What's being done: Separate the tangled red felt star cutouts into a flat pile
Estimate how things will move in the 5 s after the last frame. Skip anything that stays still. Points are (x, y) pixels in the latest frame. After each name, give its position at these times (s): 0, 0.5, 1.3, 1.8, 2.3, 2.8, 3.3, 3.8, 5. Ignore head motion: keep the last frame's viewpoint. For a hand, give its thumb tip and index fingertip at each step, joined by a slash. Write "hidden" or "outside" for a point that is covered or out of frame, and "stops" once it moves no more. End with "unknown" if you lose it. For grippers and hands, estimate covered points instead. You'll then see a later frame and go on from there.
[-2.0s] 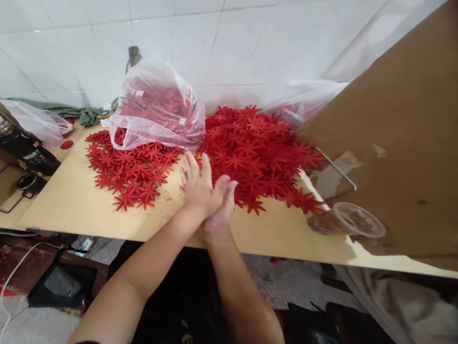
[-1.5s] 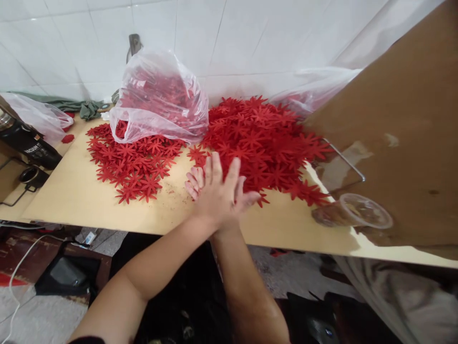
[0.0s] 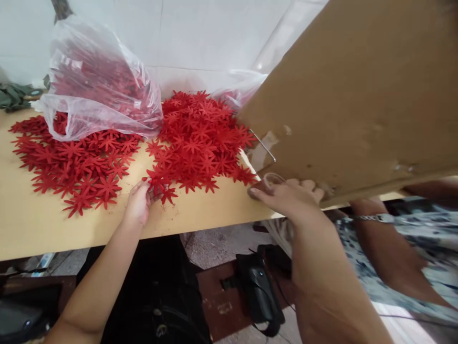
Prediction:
left hand: (151, 181)/(157, 180) (154, 183)/(162, 182) (169, 190)/(170, 190) (166, 193)/(173, 186) (167, 188)/(168, 189) (151, 182)/(156, 184) (166, 189)/(161, 185) (159, 187)/(156, 185) (160, 186)/(156, 183)
right hand: (248, 189)/(264, 191) (231, 181)/(232, 187) (167, 181)/(171, 181) (167, 186)/(167, 182) (166, 188)/(169, 192) (177, 182)/(178, 182) (168, 188)/(168, 185) (181, 178)/(181, 179) (191, 153)/(202, 135)

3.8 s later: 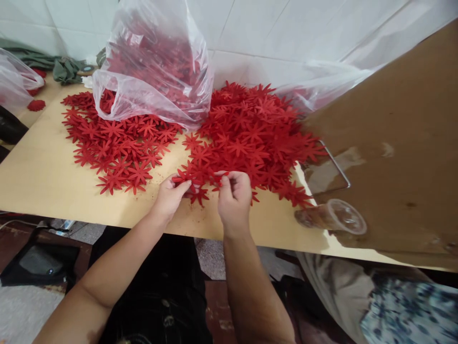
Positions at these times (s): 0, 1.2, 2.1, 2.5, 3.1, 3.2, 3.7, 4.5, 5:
right hand: (223, 177)/(222, 179) (242, 150)/(262, 131) (186, 187)/(191, 172) (193, 176)/(192, 170) (206, 165)/(207, 167) (211, 163)/(210, 168) (226, 159)/(228, 179) (217, 166)/(222, 167) (218, 163)/(220, 162)

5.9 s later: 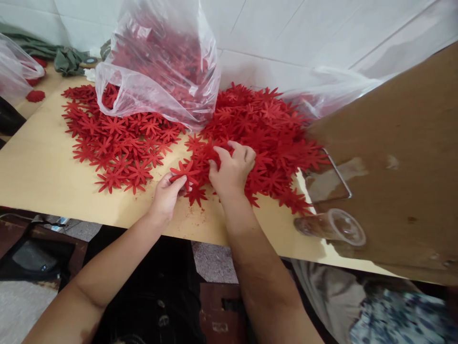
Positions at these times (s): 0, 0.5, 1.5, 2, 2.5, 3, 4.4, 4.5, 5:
stack of red felt star cutouts: (185, 173) (182, 172) (207, 183) (223, 176) (201, 146) (198, 146) (200, 147) (200, 143) (208, 149)
left hand: (188, 176)/(184, 179) (185, 175)/(181, 178) (205, 191)/(203, 189) (228, 178)/(228, 173) (194, 143)/(191, 147) (195, 151)/(194, 147) (199, 145)/(196, 147) (200, 143)/(197, 148) (205, 150)/(201, 151)
right hand: (213, 161)/(213, 150) (204, 155)/(200, 158) (216, 178)/(215, 184) (226, 175)/(224, 177) (221, 132)/(223, 136) (239, 132)/(235, 152) (195, 156)/(200, 145) (199, 152)/(201, 148) (234, 137)/(226, 140)

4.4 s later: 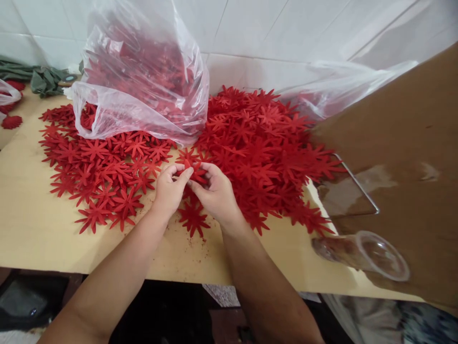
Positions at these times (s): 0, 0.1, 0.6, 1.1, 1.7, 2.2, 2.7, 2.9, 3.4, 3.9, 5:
stack of red felt star cutouts: (192, 170) (191, 167) (201, 173) (195, 172) (203, 176) (193, 175) (202, 174) (204, 173) (201, 171) (199, 175) (193, 172)
red felt star cutout: hidden hidden hidden hidden hidden hidden (215, 162) (231, 158) (233, 158) (215, 164) hidden
left hand: (191, 169)/(188, 170) (191, 167)/(189, 172) (198, 174)/(193, 174) (190, 170)/(193, 174) (200, 180)/(198, 177) (194, 178)/(190, 174) (204, 179)/(200, 176) (198, 177)/(195, 177) (195, 177)/(192, 174) (193, 172)/(196, 170) (193, 176)/(193, 173)
right hand: (187, 181)/(192, 167) (191, 177)/(193, 171) (229, 160)/(221, 161) (192, 176)/(194, 171) (245, 155)/(240, 157) (190, 183)/(192, 170) (214, 164)/(214, 171) (227, 160)/(227, 161) (229, 158)/(231, 166) (211, 166)/(212, 175) (253, 153)/(235, 177)

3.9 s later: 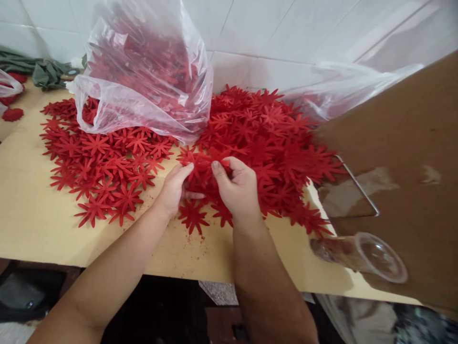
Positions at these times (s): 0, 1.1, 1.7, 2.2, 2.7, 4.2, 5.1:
red felt star cutout: hidden (249, 152) (237, 155) (222, 163) hidden hidden hidden
left hand: (194, 169)/(197, 166) (194, 173)/(193, 170) (196, 175)/(194, 173) (196, 175)/(196, 171) (201, 175)/(201, 168) (198, 177)/(197, 171) (208, 179)/(205, 175)
right hand: (213, 162)/(213, 172) (256, 150)/(236, 175) (236, 154)/(234, 167) (229, 162)/(237, 146) (205, 171)/(210, 159) (248, 150)/(248, 155) (229, 157)/(240, 156)

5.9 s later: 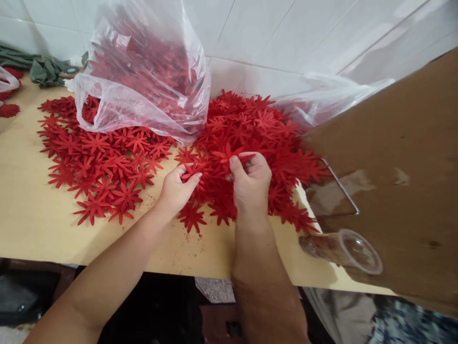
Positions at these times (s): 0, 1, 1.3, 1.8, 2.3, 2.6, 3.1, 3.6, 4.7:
stack of red felt star cutouts: (199, 171) (200, 172) (197, 171) (189, 170) (198, 170) (197, 166) (200, 171) stops
red felt star cutout: (228, 156) (230, 153) (239, 152) hidden hidden hidden hidden hidden hidden
right hand: (231, 156)/(237, 161) (234, 154)/(235, 172) (233, 157)/(239, 154) (193, 179)/(192, 162) (216, 163)/(214, 169) (203, 169)/(203, 165) (207, 164)/(207, 171) (227, 157)/(228, 158) (227, 158)/(228, 162)

